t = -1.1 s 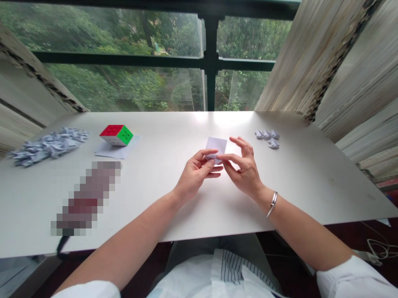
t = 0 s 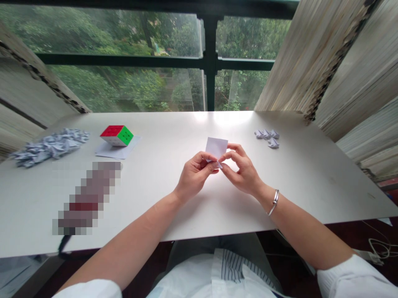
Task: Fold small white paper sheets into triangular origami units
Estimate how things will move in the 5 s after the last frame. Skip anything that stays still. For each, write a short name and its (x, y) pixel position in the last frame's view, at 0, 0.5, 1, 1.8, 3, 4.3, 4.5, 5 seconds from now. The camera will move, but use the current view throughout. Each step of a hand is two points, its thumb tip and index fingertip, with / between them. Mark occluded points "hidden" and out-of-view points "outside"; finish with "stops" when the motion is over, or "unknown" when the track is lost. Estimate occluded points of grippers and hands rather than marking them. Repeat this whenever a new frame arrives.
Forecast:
partly folded white paper sheet: (216, 150) (219, 150) (217, 150) (214, 151) (218, 152) (212, 148) (213, 148) (208, 150)
left hand: (219, 164)/(215, 163) (219, 164)/(216, 162) (218, 166)/(216, 164) (216, 160)/(209, 153) (219, 163)/(217, 160) (214, 158)/(217, 159) (213, 157)/(216, 159) (215, 158)/(219, 156)
right hand: (222, 165)/(220, 163) (218, 168)/(221, 166) (219, 165)/(218, 164) (220, 165)/(218, 164) (220, 166)/(223, 166) (218, 168)/(213, 159) (218, 168)/(213, 161) (219, 167)/(215, 156)

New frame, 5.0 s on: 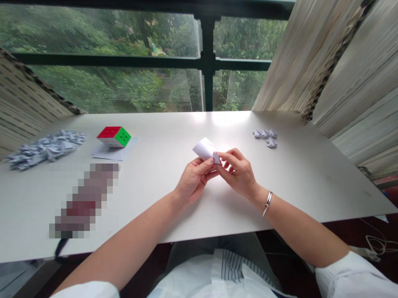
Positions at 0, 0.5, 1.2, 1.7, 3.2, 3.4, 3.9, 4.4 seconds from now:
left hand: (213, 158)/(217, 157) (215, 162)/(217, 159) (218, 166)/(216, 166) (217, 163)/(220, 162) (215, 162)/(215, 165) (213, 160)/(215, 165) (217, 163)/(215, 161) (213, 158)/(211, 160)
right hand: (218, 167)/(213, 156) (221, 165)/(215, 159) (219, 163)/(222, 163) (218, 163)/(224, 168) (218, 163)/(222, 171) stops

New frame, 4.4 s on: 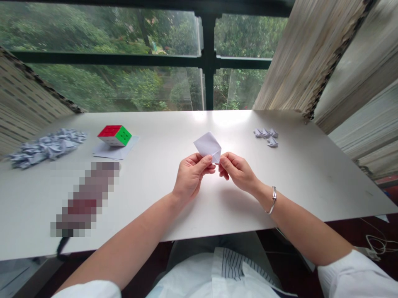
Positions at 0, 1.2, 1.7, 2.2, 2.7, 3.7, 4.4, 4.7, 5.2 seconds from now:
partly folded white paper sheet: (208, 147) (210, 147) (217, 149) (213, 151) (215, 149) (210, 152) (208, 150) (213, 153) (213, 151)
left hand: (213, 157)/(212, 159) (216, 160)/(213, 163) (218, 163)/(215, 164) (217, 159)/(215, 169) (221, 165)/(217, 167) (220, 161)/(219, 167) (216, 160)/(215, 166) (221, 163)/(220, 170) (214, 158)/(219, 161)
right hand: (221, 159)/(221, 168) (218, 162)/(221, 169) (222, 157)/(223, 164) (222, 156)/(222, 165) (223, 155)/(228, 166) (224, 154)/(222, 165) (219, 159)/(222, 168) (220, 159)/(225, 167) (224, 155)/(222, 157)

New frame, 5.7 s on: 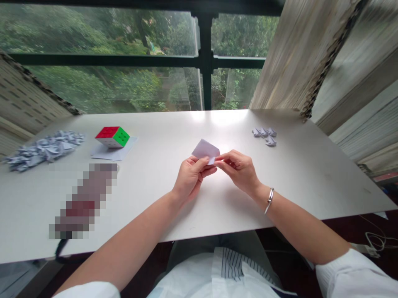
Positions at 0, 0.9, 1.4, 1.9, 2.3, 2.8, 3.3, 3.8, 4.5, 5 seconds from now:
partly folded white paper sheet: (206, 151) (205, 154) (204, 154) (205, 157) (204, 158) (202, 158) (207, 159) (205, 155) (207, 151) (212, 149)
left hand: (211, 157)/(215, 158) (215, 161)/(214, 155) (214, 159)/(213, 155) (215, 161)/(213, 155) (218, 164)/(212, 156) (216, 162)/(210, 158) (220, 165)/(214, 159) (218, 162)/(216, 164) (220, 163)/(219, 163) (213, 159)/(212, 163)

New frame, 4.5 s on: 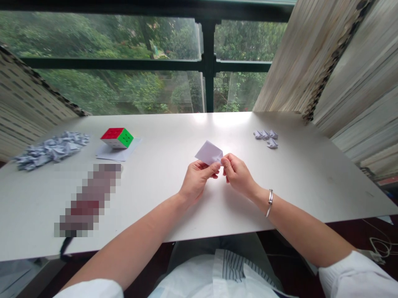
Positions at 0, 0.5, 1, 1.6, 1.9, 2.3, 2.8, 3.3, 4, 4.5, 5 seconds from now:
partly folded white paper sheet: (209, 153) (215, 151) (217, 150) (218, 152) (216, 152) (213, 152) (212, 153) stops
left hand: (222, 165)/(220, 165) (215, 161)/(214, 165) (218, 162)/(216, 164) (213, 157)/(209, 162) (214, 158)/(210, 162) (217, 162)/(214, 165) (219, 163)/(219, 164) (216, 161)/(215, 162) stops
right hand: (221, 158)/(223, 168) (219, 162)/(221, 166) (220, 162)/(220, 167) (221, 161)/(219, 164) (220, 161)/(220, 166) (218, 163)/(219, 168) (216, 165)/(219, 170) (219, 164)/(221, 165) (221, 168)/(216, 167) stops

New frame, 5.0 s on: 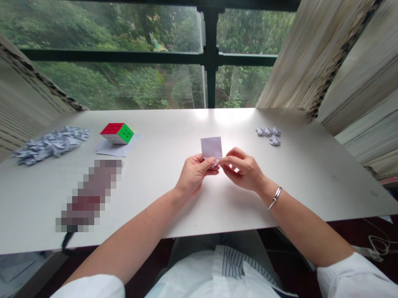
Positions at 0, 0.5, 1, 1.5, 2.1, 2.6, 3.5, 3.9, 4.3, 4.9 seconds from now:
partly folded white paper sheet: (211, 149) (214, 151) (213, 153) (208, 152) (207, 154) (213, 164) (210, 173) (211, 173) (211, 171) (215, 173)
left hand: (218, 158)/(218, 161) (219, 159)/(221, 162) (221, 161)/(220, 166) (216, 157)/(216, 162) (219, 159)/(219, 160) (218, 160)/(215, 158) (218, 159)/(212, 160) (218, 160)/(213, 154) (218, 161)/(213, 154) (219, 163)/(216, 157)
right hand: (225, 167)/(218, 166) (218, 164)/(221, 167) (216, 166)/(222, 168) (216, 168)/(217, 169) (219, 161)/(222, 164) (225, 166)/(227, 168) (223, 164)/(221, 162) (224, 168)/(216, 165) stops

